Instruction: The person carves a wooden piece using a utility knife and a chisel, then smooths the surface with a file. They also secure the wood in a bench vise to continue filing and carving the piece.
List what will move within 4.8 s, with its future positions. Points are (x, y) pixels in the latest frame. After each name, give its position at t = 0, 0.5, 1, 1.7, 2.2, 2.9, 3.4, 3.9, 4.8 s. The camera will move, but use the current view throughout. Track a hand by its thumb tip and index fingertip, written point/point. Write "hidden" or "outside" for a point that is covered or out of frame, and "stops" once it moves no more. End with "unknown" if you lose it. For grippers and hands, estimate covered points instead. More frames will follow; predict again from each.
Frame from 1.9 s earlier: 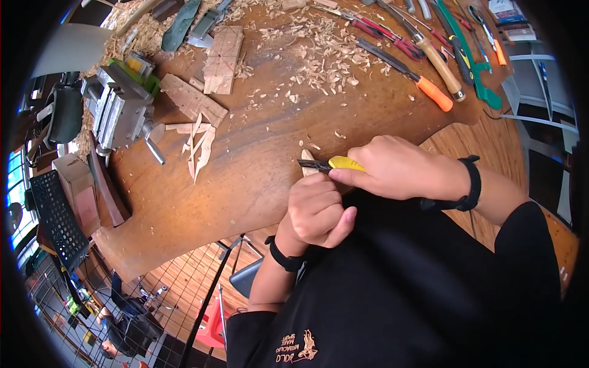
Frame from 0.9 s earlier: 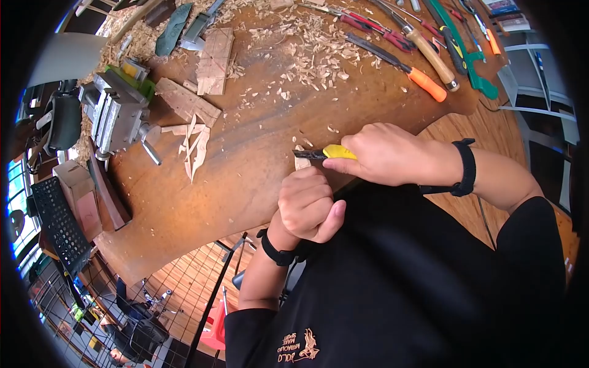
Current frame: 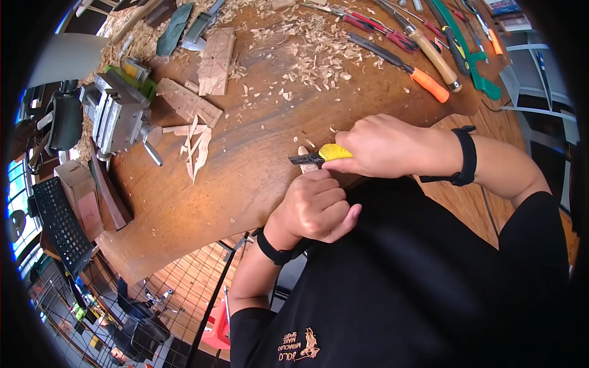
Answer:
yellow utility knife: (334, 153) (342, 153) (334, 151) (334, 152) (336, 152) (336, 119) (344, 85) (327, 69) (340, 112)
small carved wooden piece: (309, 168) (312, 170) (312, 171) (314, 170) (313, 170) (319, 168) (331, 134) (313, 119) (295, 121)
left hand: (355, 203)/(329, 215) (357, 200)/(333, 214) (361, 199)/(338, 213) (364, 203)/(342, 206) (361, 202)/(340, 206) (374, 213)/(353, 219) (327, 171)/(304, 144) (324, 153)/(322, 134) (318, 155)/(307, 131)
right hand: (331, 169)/(356, 151) (337, 171)/(361, 155) (328, 166)/(357, 154) (327, 169)/(355, 151) (330, 168)/(356, 151) (325, 146)/(310, 146) (326, 104)/(309, 102) (305, 81)/(296, 79) (324, 129)/(309, 125)

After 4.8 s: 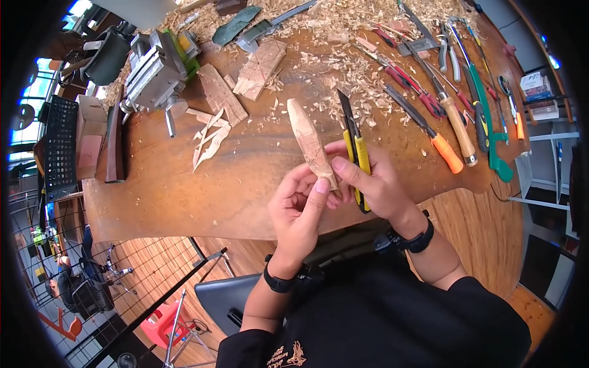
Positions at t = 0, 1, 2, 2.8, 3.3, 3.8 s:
yellow utility knife: (356, 151) (364, 143) (366, 142) (364, 199) (356, 201) (352, 205)
small carved wooden piece: (312, 145) (329, 158) (336, 159) (333, 202) (322, 207) (312, 211)
left hand: (322, 184)/(319, 159) (323, 185)/(341, 175) (326, 185)/(332, 171) (349, 218)/(337, 205) (352, 219)/(339, 212) (357, 245)/(340, 235)
right hand: (336, 161)/(323, 155) (336, 171)/(327, 153) (340, 160)/(339, 159) (355, 212)/(374, 205) (347, 217)/(365, 207) (342, 220)/(366, 211)

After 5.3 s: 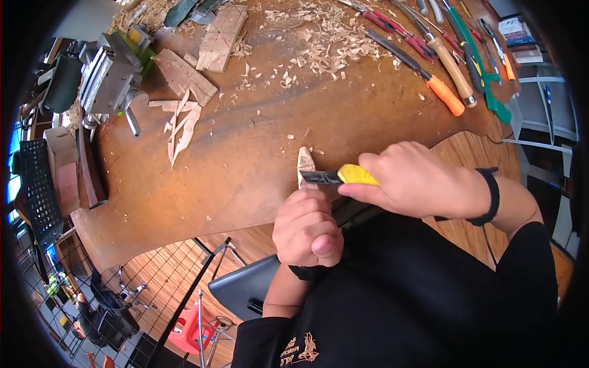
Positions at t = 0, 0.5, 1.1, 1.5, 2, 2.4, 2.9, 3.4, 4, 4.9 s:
yellow utility knife: (354, 175) (344, 169) (353, 170) (348, 169) (347, 150) (353, 169) (342, 167) (342, 167) (340, 160) (338, 150)
left hand: (326, 248)/(330, 232) (331, 243)/(330, 231) (313, 241)/(323, 229) (309, 231)/(322, 228) (324, 238)/(326, 232) (305, 243)/(318, 232) (309, 236)/(320, 230) (321, 234)/(324, 230) (323, 237)/(324, 229) (372, 215)/(347, 233)
right hand: (346, 193)/(380, 179) (339, 188)/(370, 174) (342, 187)/(373, 172) (340, 186)/(370, 172) (336, 168)/(368, 154) (344, 184)/(377, 173) (335, 185)/(364, 170) (335, 185)/(365, 173) (333, 176)/(364, 171) (330, 173)/(363, 158)

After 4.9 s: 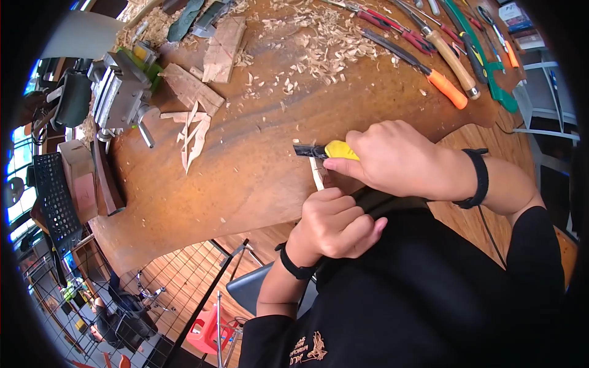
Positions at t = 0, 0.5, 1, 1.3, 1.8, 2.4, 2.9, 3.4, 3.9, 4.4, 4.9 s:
yellow utility knife: (341, 151) (342, 166) (341, 154) (349, 145) (363, 71) (389, 110) (396, 110) (392, 106) stops
small carved wooden piece: (321, 178) (318, 181) (314, 183) (308, 185) (337, 126) (280, 111) (284, 111) (295, 105) (331, 109) stops
left hand: (377, 213)/(352, 231) (374, 213)/(348, 231) (357, 211)/(340, 231) (344, 218)/(330, 231) (307, 154)/(320, 131) (299, 139)/(299, 103) (295, 142)/(302, 103) (309, 138)/(303, 106) (355, 139)/(329, 118) stops
right hand: (334, 174)/(367, 158) (332, 183)/(368, 171) (332, 175)/(366, 167) (333, 161)/(367, 167) (335, 87)/(334, 97) (371, 128)/(359, 128) (380, 123)/(367, 124) (373, 126)/(364, 128) (373, 126)/(368, 126) unknown

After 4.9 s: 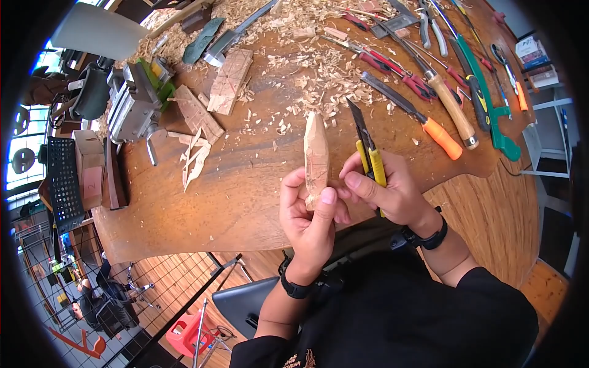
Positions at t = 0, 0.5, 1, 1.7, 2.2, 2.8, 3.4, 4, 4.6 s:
yellow utility knife: (370, 156) (370, 157) (364, 177) (341, 195) (342, 191) (331, 194) (339, 167) (335, 192) (346, 191)
small carved wooden piece: (317, 158) (319, 163) (309, 181) (315, 185) (315, 186) (309, 181) (309, 185) (304, 185) (303, 192)
left hand: (326, 192)/(310, 166) (306, 197)/(310, 169) (315, 200)/(298, 183) (321, 203)/(305, 190) (319, 204)/(307, 191) (306, 197)/(303, 188) (308, 200)/(304, 190) (307, 198)/(300, 186) (309, 201)/(297, 189)
right hand: (349, 180)/(345, 178) (347, 181)/(345, 177) (347, 189)/(354, 183) (329, 208)/(364, 203) (332, 202)/(365, 197) (320, 208)/(355, 203) (328, 180)/(359, 181) (320, 205)/(357, 200) (329, 204)/(364, 196)

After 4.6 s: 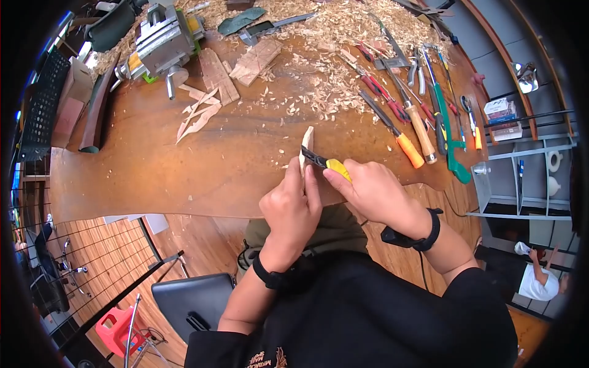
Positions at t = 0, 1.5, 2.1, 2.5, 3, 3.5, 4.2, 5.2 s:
left hand: (309, 169)/(300, 157) (310, 170)/(300, 158) (314, 179)/(304, 164) (317, 173)/(302, 154) stops
right hand: (325, 175)/(349, 179) (324, 167)/(344, 173) (329, 168)/(350, 171) (335, 175)/(355, 180) (332, 187)/(355, 189) (328, 182)/(352, 183) (334, 183)/(358, 186) (335, 181)/(358, 184)

